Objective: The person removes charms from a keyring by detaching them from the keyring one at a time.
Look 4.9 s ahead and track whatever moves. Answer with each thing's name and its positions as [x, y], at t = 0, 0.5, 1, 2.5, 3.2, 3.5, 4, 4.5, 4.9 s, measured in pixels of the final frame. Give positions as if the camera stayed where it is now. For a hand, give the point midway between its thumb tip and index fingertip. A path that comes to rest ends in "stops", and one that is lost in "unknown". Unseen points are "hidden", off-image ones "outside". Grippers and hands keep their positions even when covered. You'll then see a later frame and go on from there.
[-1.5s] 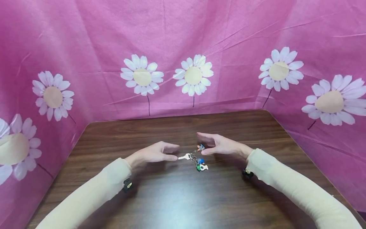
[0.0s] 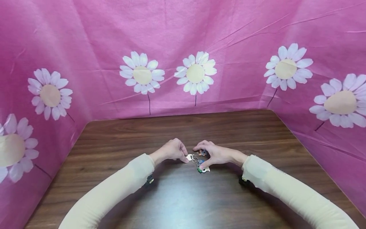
keyring with keys and green and blue charms: [197, 162] [197, 161] [197, 161] [191, 160] [192, 163] [194, 166] [194, 163] [193, 163] [189, 159]
orange and blue-gray figure charm: [202, 153] [203, 153] [203, 153] [197, 167] [196, 167] hidden hidden hidden [197, 168]
left hand: [191, 161] [191, 160] [190, 160] [178, 157] [186, 165] [188, 170] [189, 163] [188, 160] [187, 158]
right hand: [200, 161] [199, 161] [199, 159] [194, 166] [193, 166] [194, 169] [195, 167] [196, 161] [197, 162]

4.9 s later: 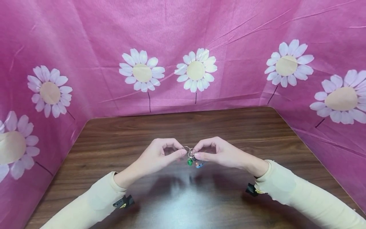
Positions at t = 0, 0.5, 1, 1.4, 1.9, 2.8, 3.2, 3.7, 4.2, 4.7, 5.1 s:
orange and blue-gray figure charm: [198, 165] [201, 161] [201, 164] [200, 169] [202, 164] [205, 161] stops

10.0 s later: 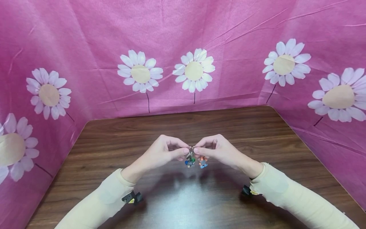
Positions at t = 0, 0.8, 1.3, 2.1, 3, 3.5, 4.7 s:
orange and blue-gray figure charm: [203, 162] [203, 164] [202, 163] [203, 161] [204, 162] [207, 150] [218, 146]
left hand: [193, 153] [195, 154] [193, 149] [194, 153] [192, 148] [188, 149] [183, 156]
right hand: [198, 153] [198, 155] [197, 154] [198, 152] [199, 153] [209, 143] [220, 137]

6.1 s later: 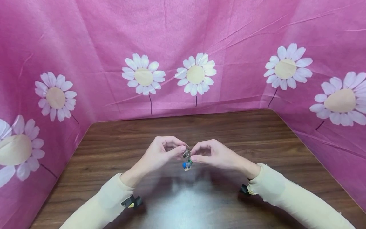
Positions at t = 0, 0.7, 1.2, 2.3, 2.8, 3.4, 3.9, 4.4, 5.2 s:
right hand: [195, 160] [199, 156] [199, 153] [188, 164] [189, 155] [190, 155] [191, 159] [191, 161] [192, 156]

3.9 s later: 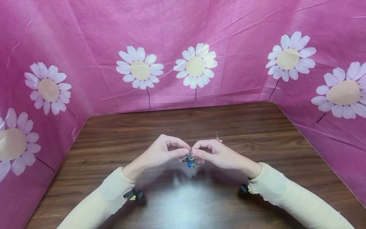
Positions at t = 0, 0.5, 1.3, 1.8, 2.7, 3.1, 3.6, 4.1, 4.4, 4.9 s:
left hand: [193, 153] [194, 146] [193, 146] [194, 149] [196, 154] [194, 153] [194, 152] [195, 154] stops
right hand: [197, 157] [196, 159] [197, 153] [199, 148] [199, 150] [201, 150] stops

